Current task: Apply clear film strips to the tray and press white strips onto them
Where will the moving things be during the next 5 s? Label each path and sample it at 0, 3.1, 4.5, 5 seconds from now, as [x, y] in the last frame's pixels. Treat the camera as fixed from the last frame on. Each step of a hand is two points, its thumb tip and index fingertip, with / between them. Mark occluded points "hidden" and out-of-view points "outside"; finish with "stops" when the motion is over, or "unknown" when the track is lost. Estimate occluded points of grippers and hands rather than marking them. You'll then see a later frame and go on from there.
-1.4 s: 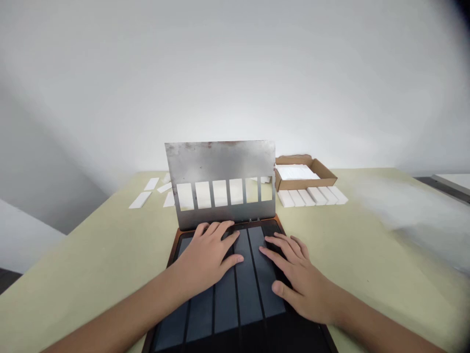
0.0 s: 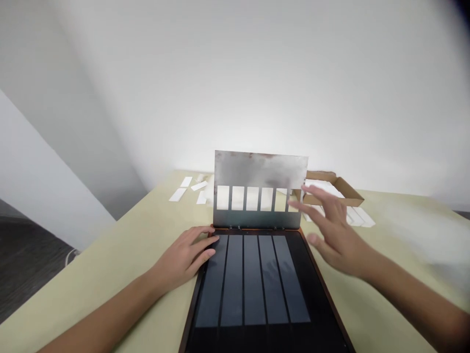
left hand: [210, 251]/[219, 240] [196, 232]/[199, 223] [161, 208]/[160, 200] [160, 205]/[158, 198]
right hand: [304, 238]/[290, 206] [331, 182]/[335, 179] [190, 216]/[191, 204] [145, 257]/[153, 218]

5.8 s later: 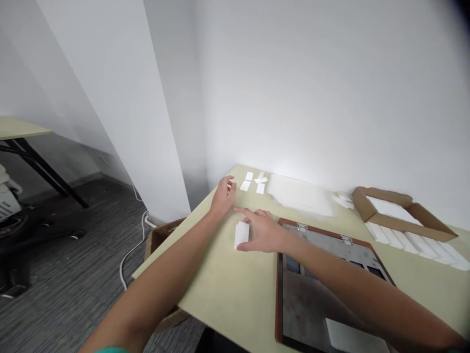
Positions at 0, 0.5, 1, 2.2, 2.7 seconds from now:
white strip: hidden [255, 223] [296, 249] stops
right hand: [239, 252]/[235, 210] [259, 238]/[254, 200] [298, 270]/[284, 223] [313, 282]/[299, 234] [319, 279]/[305, 232]

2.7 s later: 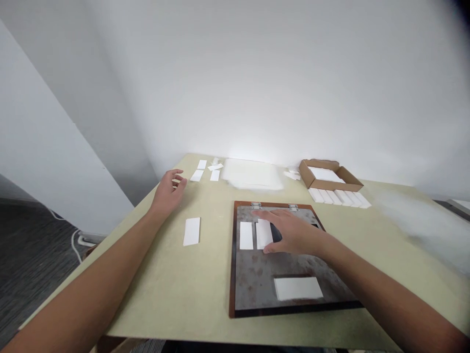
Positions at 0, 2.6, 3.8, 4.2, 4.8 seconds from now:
right hand: [267, 253]/[254, 213] [317, 246]/[305, 214] [299, 251]/[293, 218] [299, 248]/[293, 220] [297, 243]/[293, 218]

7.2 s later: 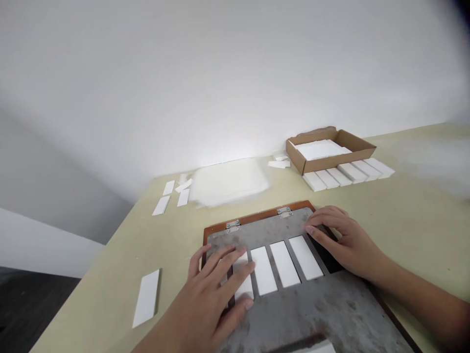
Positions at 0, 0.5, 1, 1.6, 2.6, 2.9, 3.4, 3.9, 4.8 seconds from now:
hinged slotted metal plate: [283, 299] [283, 299] [283, 299] [283, 299] [283, 299] [283, 299] [283, 299] [283, 299] [287, 282]
left hand: [239, 292]/[256, 268] [228, 297]/[245, 271] [209, 304]/[224, 280] [208, 306]/[221, 279] [210, 302]/[222, 283] [210, 302]/[223, 279] [253, 315]/[269, 285] [268, 340]/[279, 302] outside
right hand: [309, 228]/[306, 233] [311, 228]/[305, 227] [311, 229]/[308, 229] [312, 231]/[309, 230] [316, 218]/[313, 221] [313, 220]/[310, 223] [312, 222]/[308, 226] [307, 247]/[312, 256] [374, 201]/[335, 208]

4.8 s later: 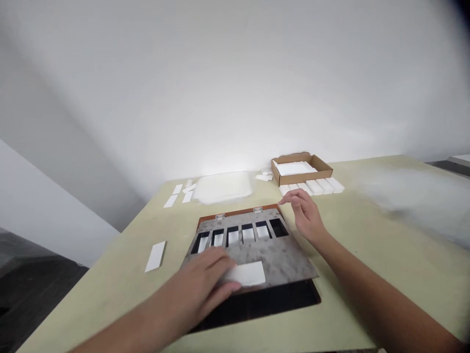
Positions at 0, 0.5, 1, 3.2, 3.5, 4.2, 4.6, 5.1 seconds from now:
hinged slotted metal plate: [248, 253] [231, 183] [231, 180] [217, 183] stops
left hand: [237, 282]/[237, 275] [225, 161]/[217, 172] [221, 144]/[219, 152] unknown
right hand: [294, 199]/[280, 205] [286, 202]/[287, 187] [274, 213]/[270, 204] unknown

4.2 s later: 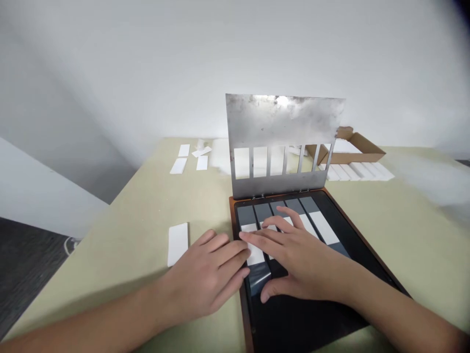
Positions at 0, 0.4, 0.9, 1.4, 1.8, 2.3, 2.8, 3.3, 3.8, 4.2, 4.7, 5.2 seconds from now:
clear film strip: [254, 254] [256, 252] [252, 240] [252, 236] [252, 235] [252, 236] [252, 234] [250, 235] [248, 235] [252, 232] [250, 236] [250, 241]
left hand: [246, 269]/[255, 256] [245, 335]/[255, 311] [252, 291]/[260, 268] [249, 280]/[256, 256] [250, 278]/[257, 254] [255, 302]/[263, 285] [255, 282]/[265, 259] [249, 278]/[255, 264] [255, 283]/[261, 255] [256, 279]/[262, 256] [256, 285]/[261, 256] [246, 267]/[258, 254]
right hand: [260, 306]/[243, 237] [260, 282]/[246, 233] [256, 265]/[244, 224] [257, 259]/[243, 225] [257, 258]/[245, 230] [256, 247]/[245, 229] [266, 240]/[245, 229] [252, 251]/[241, 228] [254, 237]/[238, 231] [256, 226]/[240, 220] [253, 231]/[254, 232] [260, 235]/[253, 241]

